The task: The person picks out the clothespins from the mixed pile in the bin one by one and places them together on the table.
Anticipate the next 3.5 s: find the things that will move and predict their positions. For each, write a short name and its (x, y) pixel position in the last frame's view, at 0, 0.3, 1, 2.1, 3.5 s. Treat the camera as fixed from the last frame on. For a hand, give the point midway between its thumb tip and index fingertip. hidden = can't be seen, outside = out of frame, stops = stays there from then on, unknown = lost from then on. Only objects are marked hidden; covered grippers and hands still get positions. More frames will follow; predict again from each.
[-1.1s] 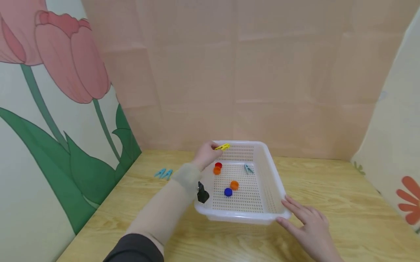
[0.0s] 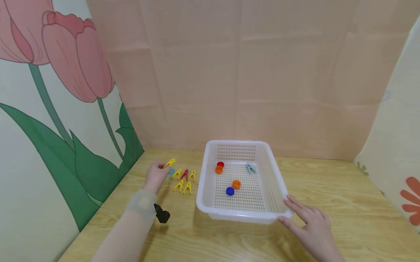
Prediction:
yellow clothespin: (169, 163) (169, 176) (170, 182) stops
left hand: (177, 166) (174, 178) (175, 187) (190, 160) (252, 156)

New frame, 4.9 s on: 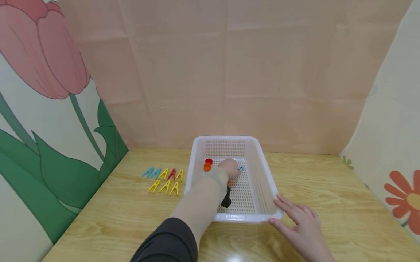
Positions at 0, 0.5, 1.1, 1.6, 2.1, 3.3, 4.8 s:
light blue clothespin: (241, 169) (241, 169) (240, 165) (241, 165) (240, 163) (233, 153) (147, 178)
left hand: (246, 173) (245, 172) (246, 168) (246, 167) (245, 166) (239, 156) (155, 183)

